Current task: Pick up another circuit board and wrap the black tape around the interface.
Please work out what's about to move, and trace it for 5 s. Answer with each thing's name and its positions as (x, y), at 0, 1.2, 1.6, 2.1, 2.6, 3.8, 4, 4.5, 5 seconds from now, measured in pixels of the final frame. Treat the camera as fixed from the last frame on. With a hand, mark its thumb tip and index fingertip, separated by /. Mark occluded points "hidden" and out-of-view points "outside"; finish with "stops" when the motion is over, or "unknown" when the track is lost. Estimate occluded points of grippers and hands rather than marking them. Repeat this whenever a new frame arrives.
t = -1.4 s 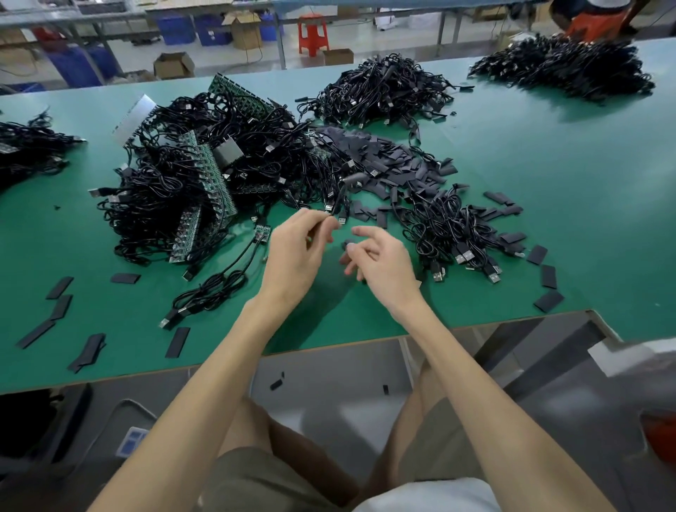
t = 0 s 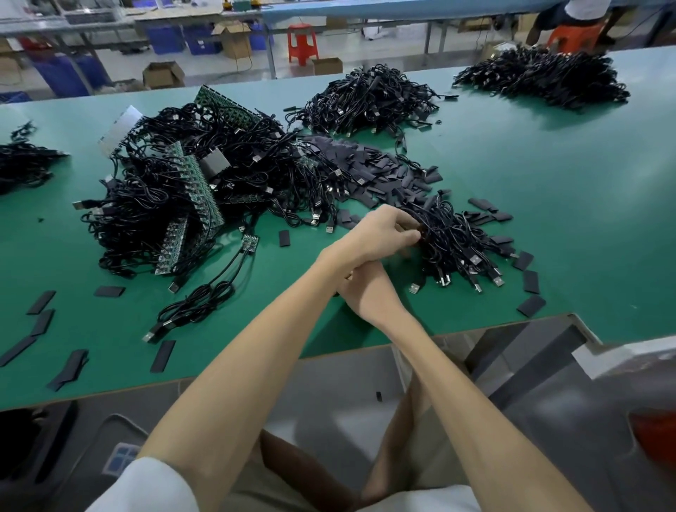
black USB cable with small circuit board: (201, 306) (232, 281) (232, 280) (232, 280) (234, 285) (296, 297) (286, 294) stops
black USB cable with small circuit board: (187, 304) (223, 276) (224, 275) (225, 274) (228, 277) (199, 287) stops
left hand: (414, 234)/(415, 227) (327, 253)/(329, 253) (326, 253)/(326, 250) (322, 257)/(323, 253) (323, 261)/(321, 261) (324, 249)/(324, 258) (308, 247)/(313, 255) (316, 253)/(320, 256) (323, 258)/(322, 267)
right hand: (341, 280)/(333, 280) (337, 257)/(338, 259) (336, 254)/(338, 258) (335, 258)/(341, 263) (334, 261)/(342, 269) (346, 255)/(348, 238) (337, 267)/(341, 248) (351, 256)/(344, 258) (340, 256)/(337, 253)

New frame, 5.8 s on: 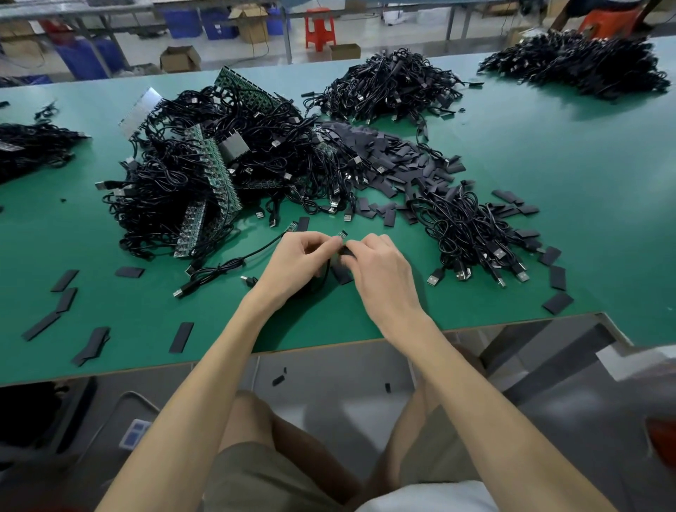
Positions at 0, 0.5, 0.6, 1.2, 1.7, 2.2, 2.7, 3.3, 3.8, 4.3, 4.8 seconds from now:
black USB cable with small circuit board: (313, 285) (304, 288) (303, 289) (306, 289) (302, 288) (308, 288) (307, 289) (312, 288) (313, 286) (317, 260) (239, 280)
left hand: (339, 238)/(340, 259) (330, 236)/(336, 260) (329, 237)/(333, 263) (329, 242)/(326, 266) (330, 238)/(324, 264) (328, 239)/(322, 265) (328, 239)/(321, 265) (329, 244)/(322, 266) (332, 248)/(323, 271) (342, 258)/(340, 260) (328, 262)/(333, 255)

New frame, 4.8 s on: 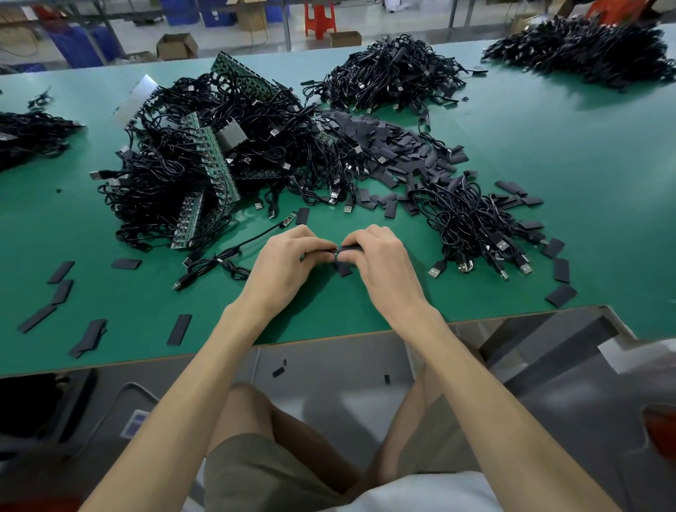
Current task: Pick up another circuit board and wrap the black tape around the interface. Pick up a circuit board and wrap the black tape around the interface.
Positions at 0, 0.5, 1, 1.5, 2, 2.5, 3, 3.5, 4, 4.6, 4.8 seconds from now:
black USB cable with small circuit board: (239, 272) (239, 268) (240, 269) (239, 268) (240, 269) (242, 266) (243, 264) (244, 264) (246, 264) (322, 222) (354, 192)
flat black tape sleeve: (350, 249) (358, 244) (357, 248) (349, 253) (349, 253) (353, 249) (352, 247) (352, 243) (355, 243) (380, 203) (397, 155)
left hand: (329, 254)/(334, 247) (330, 253)/(328, 244) (329, 253)/(334, 246) (321, 247)/(328, 247) (320, 247)/(328, 250) (325, 250)/(324, 249) (326, 248)/(327, 243) (324, 245)/(326, 243) (327, 247)/(327, 242) (326, 211)/(328, 215) (371, 166)/(370, 176)
right hand: (345, 250)/(348, 246) (351, 244)/(355, 241) (345, 251)/(344, 248) (334, 258)/(333, 255) (337, 256)/(332, 255) (342, 252)/(343, 247) (337, 253)/(340, 242) (339, 249)/(342, 241) (340, 246)/(343, 243) (377, 225)/(387, 211) (360, 237)/(361, 228)

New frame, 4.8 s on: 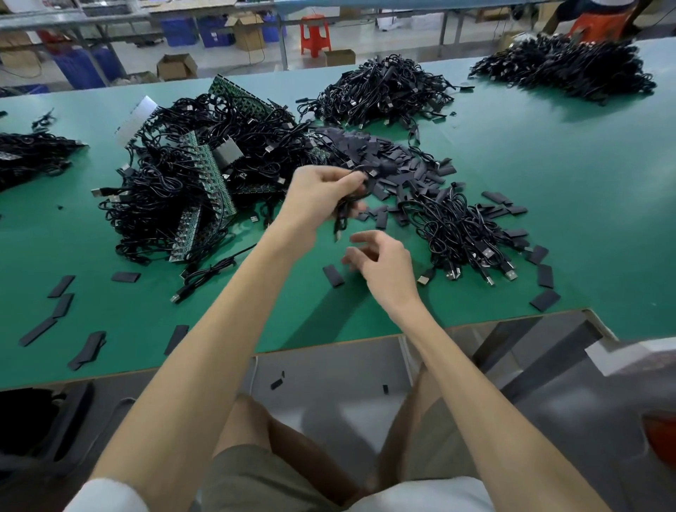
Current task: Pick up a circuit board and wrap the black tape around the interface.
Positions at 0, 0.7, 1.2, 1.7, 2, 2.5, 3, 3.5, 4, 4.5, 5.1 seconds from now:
black USB cable with small circuit board: (211, 271) (211, 273) (223, 275) (227, 274) stops
flat black tape sleeve: (334, 276) (335, 274) (336, 261) (338, 259) (341, 261) (340, 252) (341, 255) (343, 256) (342, 258) stops
left hand: (360, 180)/(360, 189) (285, 229)/(279, 216) (295, 232)/(305, 234) (326, 251)/(328, 269) (325, 249)/(326, 267) (316, 245)/(317, 250) (327, 261)/(327, 253) (320, 259)/(326, 253) (323, 260)/(325, 250) (325, 262)/(325, 251) (322, 266)/(325, 253)
right hand: (352, 247)/(353, 238) (313, 289)/(322, 262) (346, 256)/(335, 252) (337, 265)/(335, 254) (330, 267)/(331, 257) (340, 257)/(338, 251) (342, 260)/(340, 251) (344, 257)/(341, 252) (346, 260)/(342, 252) (345, 262)/(341, 254) (339, 265)/(335, 257)

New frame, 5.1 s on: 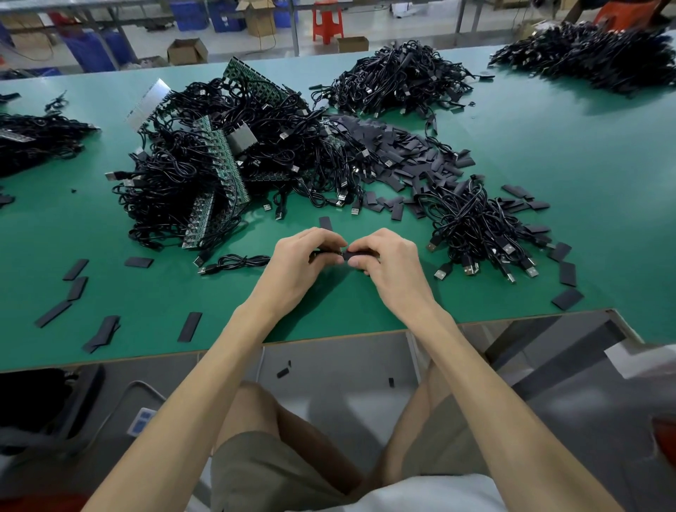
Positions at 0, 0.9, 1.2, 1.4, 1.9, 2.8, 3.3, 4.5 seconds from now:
left hand: (336, 257)/(339, 244) (326, 247)/(333, 246) (333, 249)/(339, 247) (336, 253)/(343, 251) (336, 250)/(340, 245) (332, 248)/(335, 246) (337, 250)/(337, 248) (339, 251)/(336, 251)
right hand: (353, 257)/(349, 249) (364, 251)/(361, 242) (357, 253)/(355, 247) (358, 246)/(353, 245) (359, 249)/(350, 242) (354, 251)/(345, 245) stops

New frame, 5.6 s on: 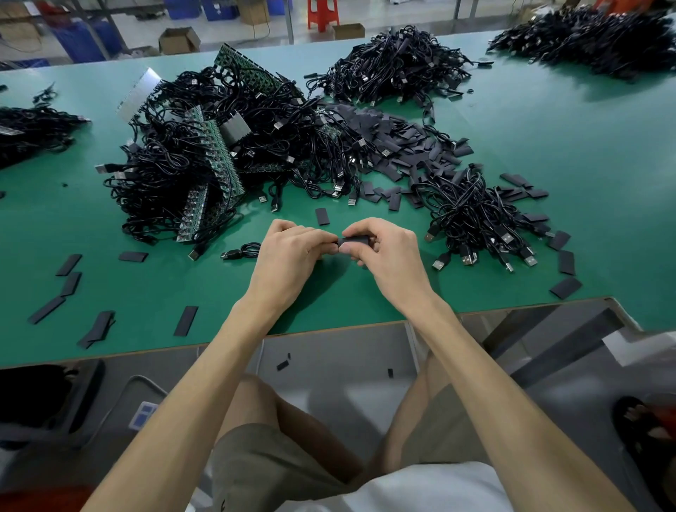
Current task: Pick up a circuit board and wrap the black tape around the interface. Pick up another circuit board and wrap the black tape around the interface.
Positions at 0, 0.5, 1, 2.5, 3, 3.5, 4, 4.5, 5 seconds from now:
black USB cable with small circuit board: (248, 250) (248, 250) (249, 250) (322, 240) (312, 230) (393, 190) hidden hidden hidden
flat black tape sleeve: (357, 241) (357, 241) (357, 240) (386, 221) (391, 195) hidden hidden hidden hidden
left hand: (331, 243)/(333, 241) (329, 242)/(334, 240) (326, 240)/(334, 241) (337, 245)/(328, 232) (328, 224)/(328, 232) (401, 147)/(407, 173) (381, 173)/(391, 173) (326, 223)/(329, 213) (331, 225)/(327, 210)
right hand: (346, 246)/(346, 235) (347, 245)/(346, 236) (347, 244)/(347, 236) (397, 216)/(391, 214) (395, 200)/(394, 200) (359, 236)/(358, 230) stops

